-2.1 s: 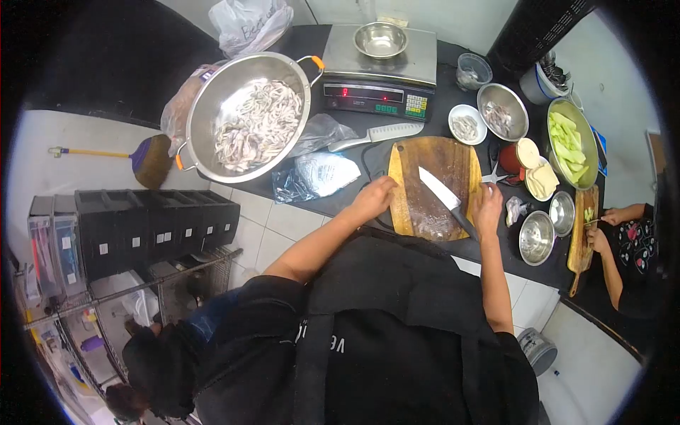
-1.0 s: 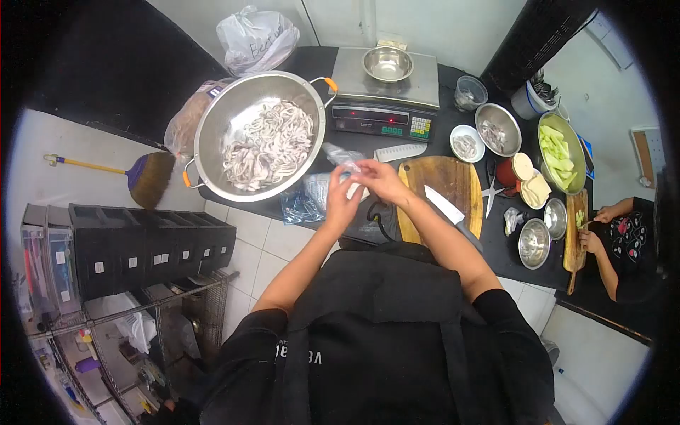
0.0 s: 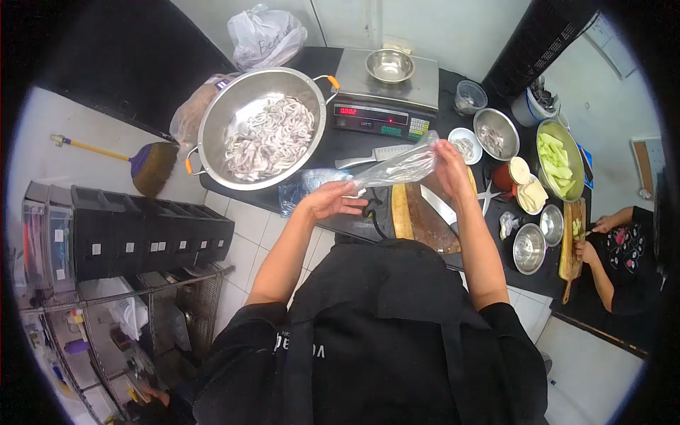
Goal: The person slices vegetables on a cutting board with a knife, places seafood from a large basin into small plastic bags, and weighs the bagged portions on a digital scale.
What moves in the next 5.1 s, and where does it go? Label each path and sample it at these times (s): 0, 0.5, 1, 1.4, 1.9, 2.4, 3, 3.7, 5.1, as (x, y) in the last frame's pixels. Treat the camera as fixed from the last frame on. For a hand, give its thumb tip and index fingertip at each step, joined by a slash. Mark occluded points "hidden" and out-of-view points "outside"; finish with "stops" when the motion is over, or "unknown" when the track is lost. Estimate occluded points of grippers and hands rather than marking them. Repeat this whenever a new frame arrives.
small clear plastic bag: (395, 168) (372, 164) (382, 180) (385, 190) (359, 159) (247, 121) (223, 132) (246, 133) (226, 143)
handful of squid strips: hidden hidden hidden hidden hidden hidden (263, 152) (230, 119) hidden
left hand: (352, 189)/(360, 187) (343, 165)/(338, 164) (369, 178)/(369, 173) (370, 179)/(371, 174) (337, 160)/(344, 149) (216, 131)/(211, 118) (205, 141)/(199, 134) (232, 141)/(223, 124) (215, 148)/(202, 131)
right hand: (438, 144)/(434, 145) (441, 134)/(450, 131) (406, 171)/(406, 174) (402, 190)/(400, 185) (368, 169)/(366, 149) (266, 125)/(271, 116) (266, 154)/(261, 150) (236, 117)/(230, 113) (281, 122)/(277, 120)

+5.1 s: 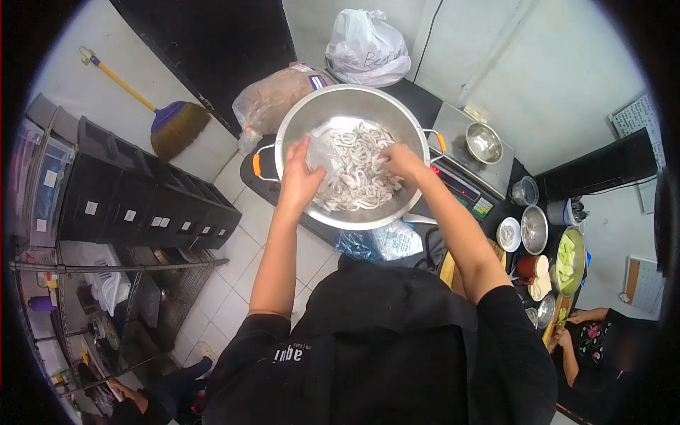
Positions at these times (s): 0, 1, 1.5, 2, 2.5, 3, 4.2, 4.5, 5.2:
small clear plastic bag: (322, 161) (361, 162) (421, 131) (500, 135) (490, 145) (495, 143) (496, 147) (491, 146) (490, 149)
handful of squid strips: (380, 161) (365, 150) hidden hidden hidden hidden hidden hidden hidden
pale squid piece: hidden hidden hidden hidden hidden hidden (518, 235) (527, 201) (503, 139)
left hand: (320, 170)/(306, 139) (353, 168)/(344, 134) (411, 130)/(409, 99) (499, 128)/(500, 106) (486, 133)/(488, 124) (485, 123)/(491, 125) (493, 139)/(496, 134) (488, 136)/(491, 133) (485, 142)/(491, 129)
right hand: (386, 164)/(381, 159) (368, 150)/(371, 150) (438, 126)/(437, 129) (516, 128)/(517, 130) (523, 132)/(516, 132) (413, 159)/(412, 154) (521, 230)/(519, 232) (534, 197)/(531, 199) (507, 134)/(504, 131)

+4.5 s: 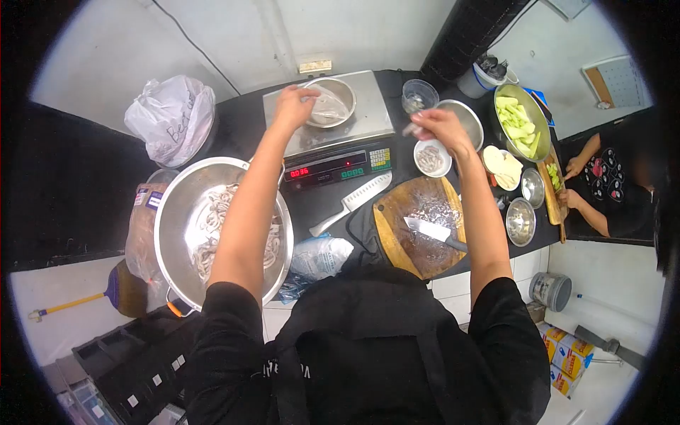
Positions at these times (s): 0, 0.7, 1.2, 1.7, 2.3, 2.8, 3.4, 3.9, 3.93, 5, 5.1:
pale squid piece: (411, 129) (327, 90) hidden hidden hidden hidden hidden hidden hidden hidden hidden
squid tentacle piece: hidden hidden hidden hidden (454, 123) (409, 104) (339, 86) hidden hidden hidden hidden
left hand: (312, 100)/(315, 92) (316, 107)/(313, 87) (289, 91)/(281, 76) (305, 97)/(297, 83) (317, 103)/(317, 93) (318, 105)/(322, 98) (314, 102)/(314, 91) (287, 102)/(278, 91) (287, 104)/(278, 92) (317, 116)/(297, 103) (319, 115)/(298, 103)
right hand: (415, 118)/(414, 120) (326, 81)/(323, 80) (456, 137)/(457, 137) (455, 136)/(454, 136) (455, 112)/(453, 114) (415, 103)/(409, 98) (338, 78)/(334, 74) (388, 87)/(383, 85) (390, 88)/(385, 86) (457, 143)/(458, 142) (456, 144)/(458, 140)

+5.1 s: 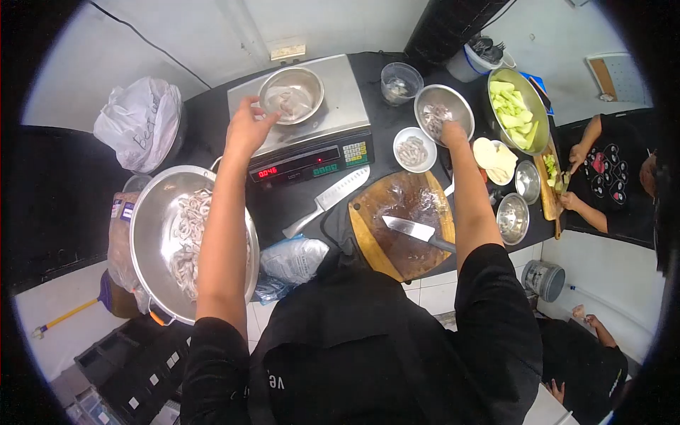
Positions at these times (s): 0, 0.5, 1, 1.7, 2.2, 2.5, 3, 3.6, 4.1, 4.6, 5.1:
squid tentacle piece: hidden hidden hidden hidden hidden hidden hidden (442, 118) (286, 100) hidden hidden
left hand: (277, 115)/(256, 101) (272, 115)/(253, 103) (269, 113)/(250, 101) (268, 115)/(251, 102) (279, 103)/(262, 92) (276, 106)/(259, 95) (272, 108)/(255, 99) (268, 109)/(252, 99) (254, 112)/(235, 103) (240, 121)/(223, 109) (253, 114)/(233, 101)
right hand: (443, 134)/(446, 129) (449, 125)/(451, 126) (445, 119)/(448, 121) (448, 130)/(449, 133) (448, 127)/(446, 127) (449, 125)/(452, 126) (445, 121)/(450, 123) (442, 112)/(440, 111) (293, 99)/(291, 95) (337, 104)/(333, 102) (377, 167)/(372, 163)

